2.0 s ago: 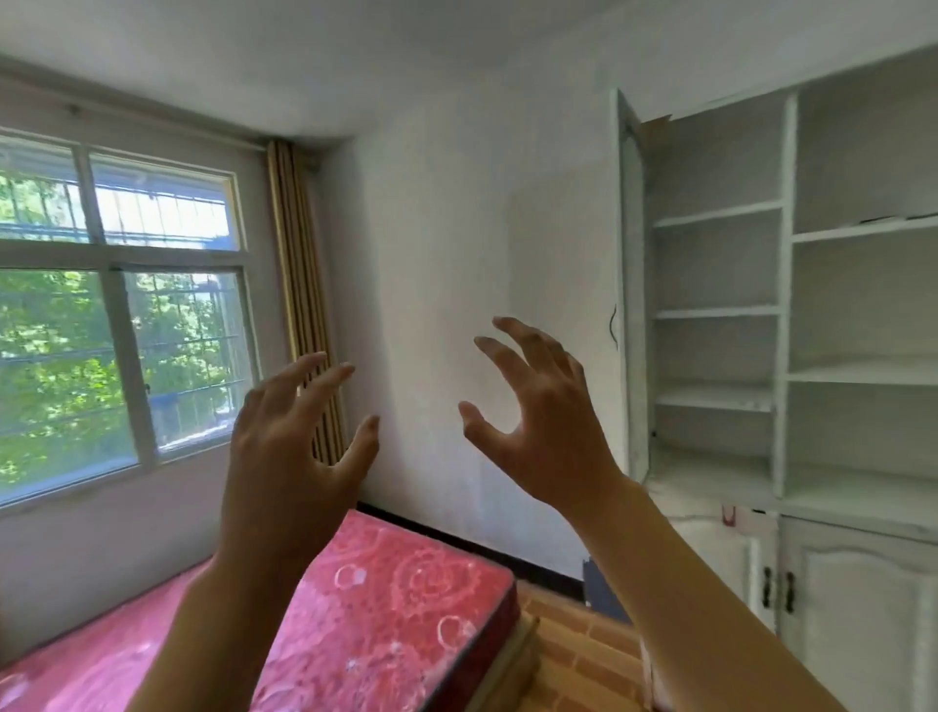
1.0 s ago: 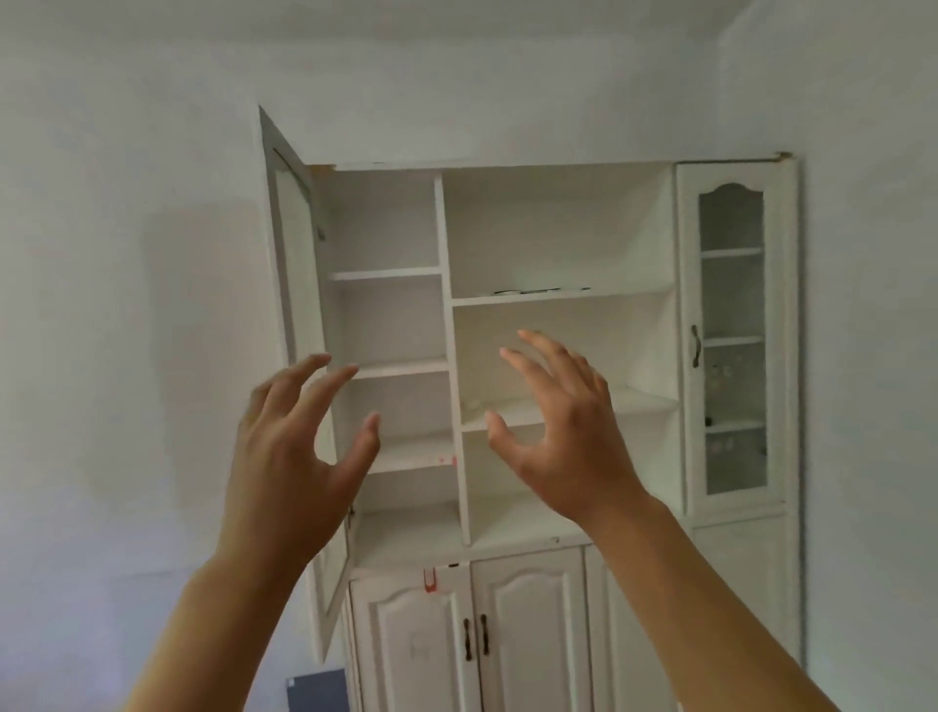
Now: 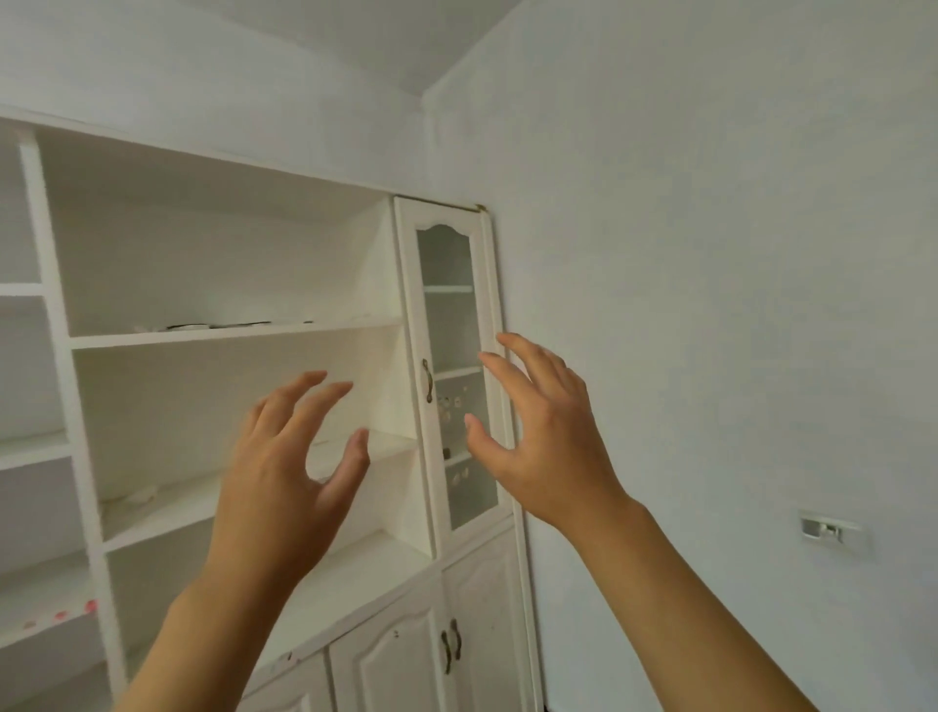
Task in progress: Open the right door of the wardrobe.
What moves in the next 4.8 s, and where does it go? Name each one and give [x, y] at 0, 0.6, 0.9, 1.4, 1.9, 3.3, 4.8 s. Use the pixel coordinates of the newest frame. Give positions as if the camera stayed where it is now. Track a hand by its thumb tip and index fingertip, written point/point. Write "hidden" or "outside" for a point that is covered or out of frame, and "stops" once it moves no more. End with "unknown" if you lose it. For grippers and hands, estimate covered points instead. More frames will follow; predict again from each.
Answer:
white glass-panel wardrobe door: [457, 374] [457, 374] [457, 374] [457, 374] [457, 374] [440, 338] [450, 344]
left hand: [367, 435]/[351, 383] [468, 405]/[447, 374] [461, 401]/[443, 377] [426, 387]/[412, 364] [415, 390]/[404, 371] [427, 400]/[414, 381] [429, 400]/[415, 380]
right hand: [470, 411]/[480, 358] [519, 388]/[521, 351] [503, 397]/[505, 364] [451, 378]/[453, 353] [420, 384]/[423, 364] stops

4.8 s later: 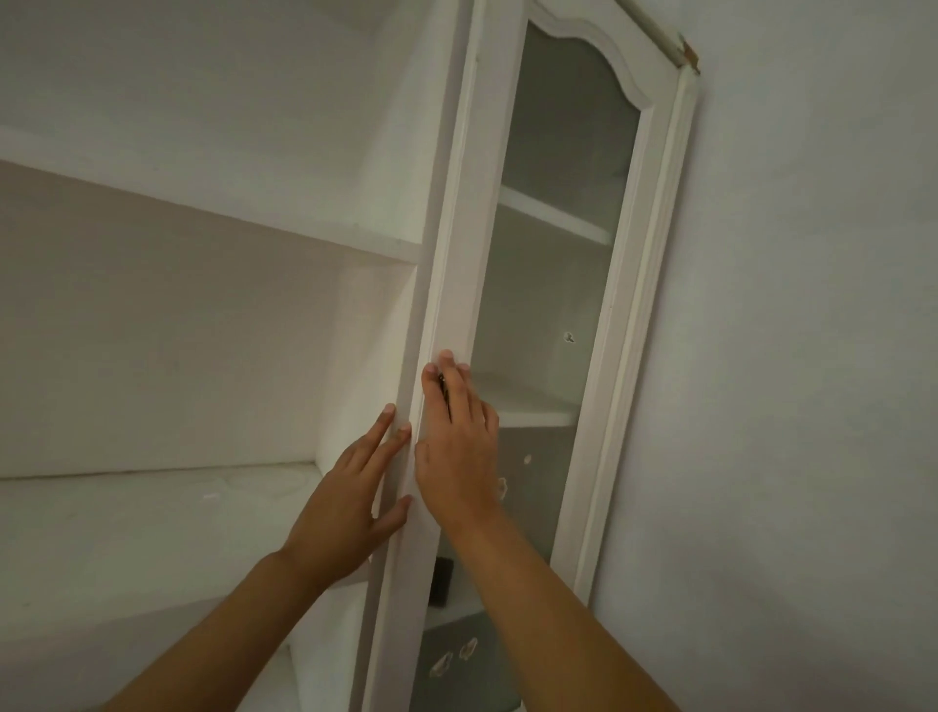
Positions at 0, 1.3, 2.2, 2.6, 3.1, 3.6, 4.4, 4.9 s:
white glass-panel wardrobe door: [531, 360] [624, 387] [725, 415] [743, 421] [759, 413] [767, 416] [651, 558] [651, 558]
left hand: [421, 493]/[406, 421] [596, 615]/[577, 501] [827, 675]/[768, 543] [876, 667]/[827, 547] [918, 644]/[867, 542] [904, 636]/[871, 542] [682, 617]/[653, 543] [458, 652]/[457, 586]
right hand: [426, 421]/[434, 366] [627, 496]/[626, 424] [804, 573]/[839, 477] [857, 567]/[894, 481] [893, 557]/[929, 480] [902, 556]/[931, 479] [728, 563]/[742, 492] [521, 573]/[531, 514]

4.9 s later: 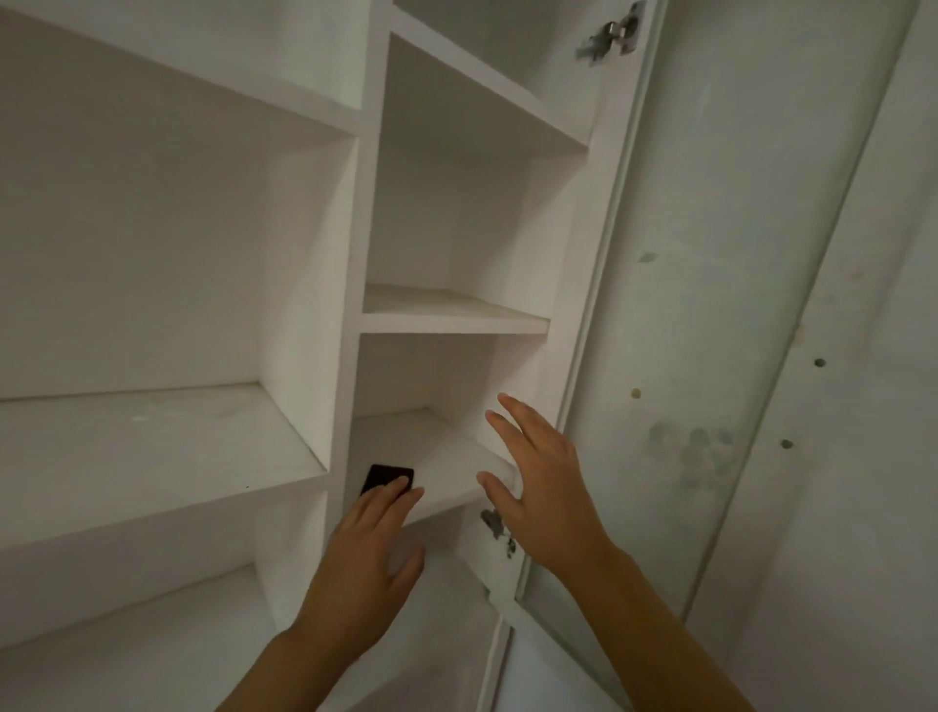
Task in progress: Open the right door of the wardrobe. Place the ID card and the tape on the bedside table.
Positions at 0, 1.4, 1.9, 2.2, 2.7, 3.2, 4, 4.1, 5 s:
dark student ID card booklet: [387, 480] [380, 491] [391, 504] [392, 504] [416, 536] [413, 595] [342, 673] [335, 684] [320, 707]
small roll of clear tape: hidden hidden [357, 638] [357, 638] [357, 638] [357, 638] [357, 638] [357, 638] [360, 667]
left hand: [421, 545]/[418, 487] [405, 575]/[384, 524] [407, 573]/[382, 519] [415, 567]/[386, 519] [424, 585]/[405, 542] [442, 632]/[423, 594] [387, 706]/[351, 689] outside/[344, 700] outside
right hand: [481, 469]/[490, 414] [391, 508]/[392, 471] [406, 526]/[401, 485] [405, 528]/[403, 481] [433, 568]/[424, 514] [443, 629]/[418, 573] [394, 648]/[376, 608] [381, 653]/[365, 614] [362, 688]/[358, 670]

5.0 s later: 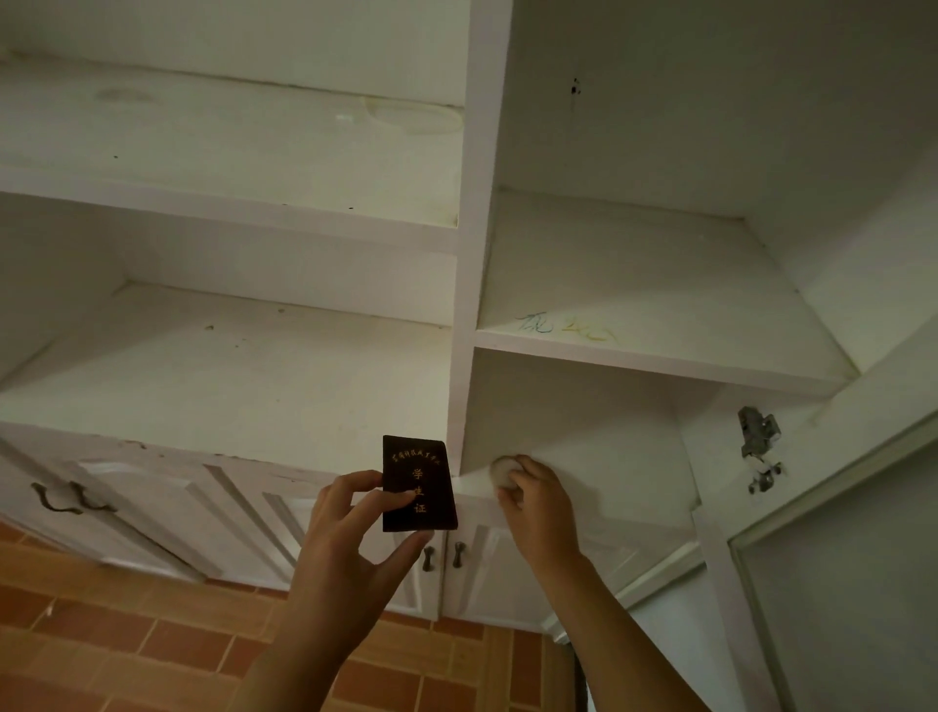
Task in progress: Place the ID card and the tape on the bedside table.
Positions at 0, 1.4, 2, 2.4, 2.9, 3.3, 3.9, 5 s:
dark student ID card booklet: [418, 483] outside hidden hidden hidden hidden hidden hidden
small roll of clear tape: [507, 473] [99, 584] hidden hidden hidden hidden hidden hidden
left hand: [426, 545]/[412, 502] outside unknown
right hand: [498, 491]/[505, 473] [80, 636]/[89, 548] unknown

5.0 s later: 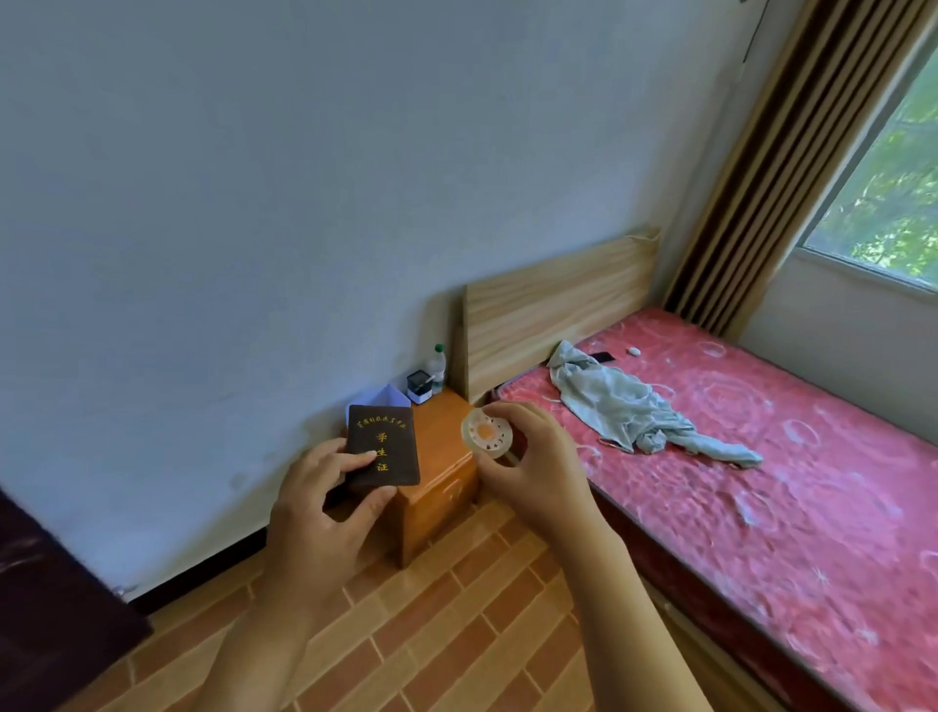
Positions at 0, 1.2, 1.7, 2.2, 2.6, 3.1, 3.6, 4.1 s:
dark student ID card booklet: [383, 445] [327, 284] [335, 299] [371, 306] [388, 328] [387, 381] [386, 419] [377, 441]
small roll of clear tape: [487, 433] [387, 295] [385, 302] [415, 305] [420, 330] [410, 372] [407, 416] [400, 434]
left hand: [386, 493]/[372, 461] [329, 310]/[320, 292] [334, 320]/[328, 305] [375, 323]/[369, 310] [394, 338]/[386, 334] [395, 388]/[384, 387] [394, 428]/[383, 424] [385, 453]/[375, 447]
right hand: [477, 455]/[482, 411] [379, 298]/[381, 279] [377, 308]/[379, 292] [411, 309]/[411, 296] [417, 336]/[415, 324] [407, 378]/[408, 370] [405, 423]/[405, 416] [400, 441]/[400, 435]

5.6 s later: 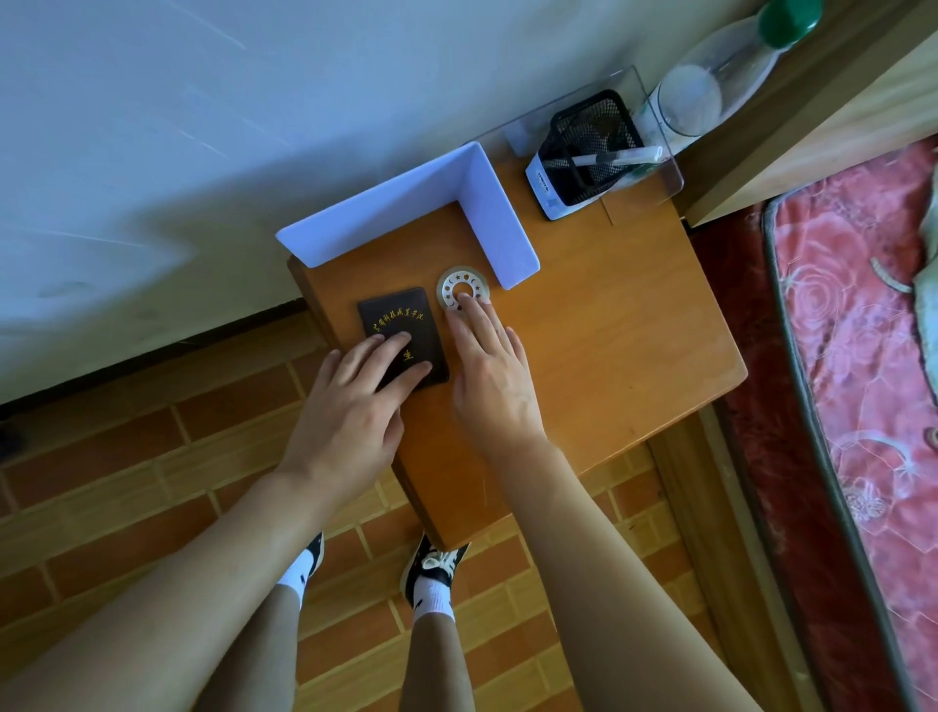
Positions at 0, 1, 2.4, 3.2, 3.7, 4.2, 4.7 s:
dark student ID card booklet: [403, 339] [403, 296] [402, 281] [421, 295] stops
small roll of clear tape: [463, 289] [455, 252] [453, 235] stops
left hand: [394, 403]/[422, 360] [404, 394]/[423, 335] [388, 369]/[405, 308] [403, 371]/[411, 308] [463, 372]/[458, 267] unknown
right hand: [469, 362]/[458, 302] [464, 349]/[450, 281] [459, 357]/[439, 290] [458, 357]/[461, 291] [535, 373]/[561, 280] unknown

